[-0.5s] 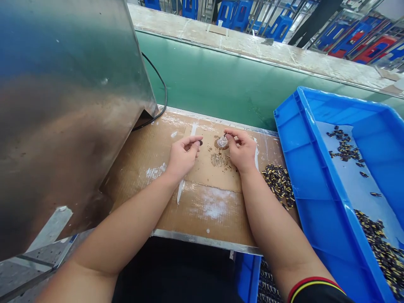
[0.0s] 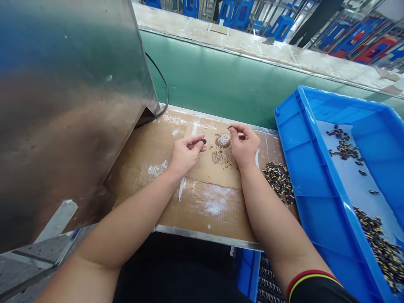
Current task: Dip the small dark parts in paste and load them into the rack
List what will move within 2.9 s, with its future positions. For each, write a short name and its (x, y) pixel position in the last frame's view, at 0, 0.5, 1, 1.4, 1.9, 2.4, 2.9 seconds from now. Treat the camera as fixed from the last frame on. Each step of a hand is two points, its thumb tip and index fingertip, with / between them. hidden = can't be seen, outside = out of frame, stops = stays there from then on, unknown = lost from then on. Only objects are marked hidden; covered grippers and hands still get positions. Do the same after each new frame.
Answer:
small dark plastic shell: (204, 141) (215, 152) (222, 153) (217, 150) (222, 153) (226, 155) (226, 153)
small black and yellow part: (229, 128) (225, 153) (232, 154) (232, 157) (229, 158) stops
left hand: (205, 142)/(204, 136) (217, 152)/(216, 150) (221, 158)/(221, 155) (218, 150)/(214, 152) (223, 153)/(217, 156) (226, 159)/(224, 156) (227, 160)/(227, 153)
right hand: (233, 129)/(231, 127) (229, 151)/(230, 151) (237, 152)/(236, 151) (232, 166)/(237, 154) (228, 166)/(231, 157) (232, 164)/(228, 159) (233, 161)/(228, 157)

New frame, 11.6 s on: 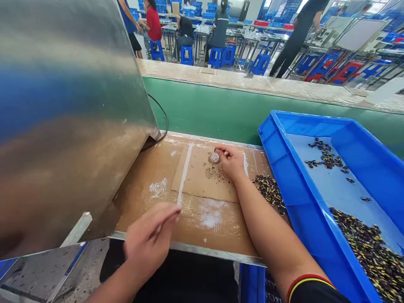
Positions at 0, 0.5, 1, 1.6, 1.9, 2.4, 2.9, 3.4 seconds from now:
small dark plastic shell: hidden (198, 159) (201, 160) (207, 164) (212, 167) (207, 164) (210, 168) (213, 170)
small black and yellow part: (216, 150) (216, 151) (216, 151) (219, 167) (219, 169) (220, 169) (215, 171) (215, 171)
right hand: (219, 150)/(215, 147) (219, 151)/(216, 149) (220, 150)/(216, 149) (221, 164)/(221, 162) (221, 167)/(221, 168) (220, 174)/(221, 166) (217, 178)/(217, 169) (218, 178)/(214, 171)

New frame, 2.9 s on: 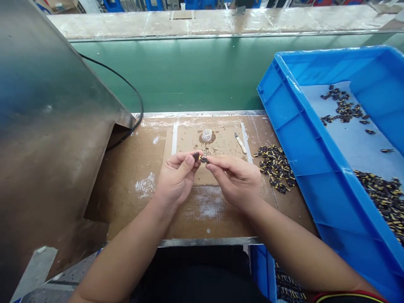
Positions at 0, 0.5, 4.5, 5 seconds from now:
left hand: (197, 157)/(195, 155) (201, 160)/(197, 157) outside unknown

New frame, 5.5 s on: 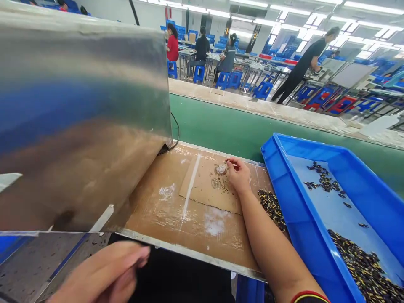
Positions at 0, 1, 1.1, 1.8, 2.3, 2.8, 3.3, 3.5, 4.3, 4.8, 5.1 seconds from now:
small dark plastic shell: hidden (207, 172) (207, 172) (209, 176) (213, 177) (213, 177) (216, 179) (217, 182) (213, 173) (216, 177) (218, 177)
small black and yellow part: (226, 162) (223, 162) (224, 162) (224, 180) (224, 183) (227, 183) (228, 183) (229, 183) (226, 183) stops
left hand: (141, 247)/(153, 237) (208, 172)/(207, 168) (208, 172)/(208, 168) (211, 176)/(215, 173) (212, 179)/(216, 174) (215, 177)/(213, 173) (215, 182)/(220, 177) (216, 183)/(221, 182) (214, 174)/(212, 174) (216, 177)/(215, 177) (219, 178)/(217, 178)
right hand: (228, 162)/(226, 160) (226, 164)/(223, 162) (226, 163)/(223, 162) (226, 177)/(228, 177) (226, 181)/(228, 182) (230, 180)/(231, 182) (230, 181)/(232, 182) (231, 181)/(232, 182) (227, 183)/(228, 184) (224, 188)/(226, 183) (224, 187)/(226, 182)

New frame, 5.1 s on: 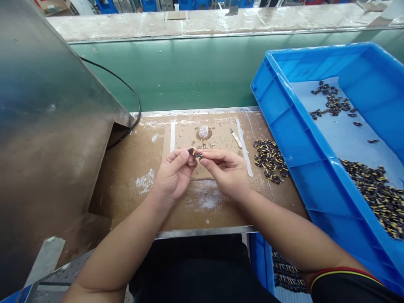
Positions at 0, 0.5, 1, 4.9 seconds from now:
left hand: (190, 153)/(191, 153) (192, 153)/(192, 153) (196, 155)/(193, 153) outside

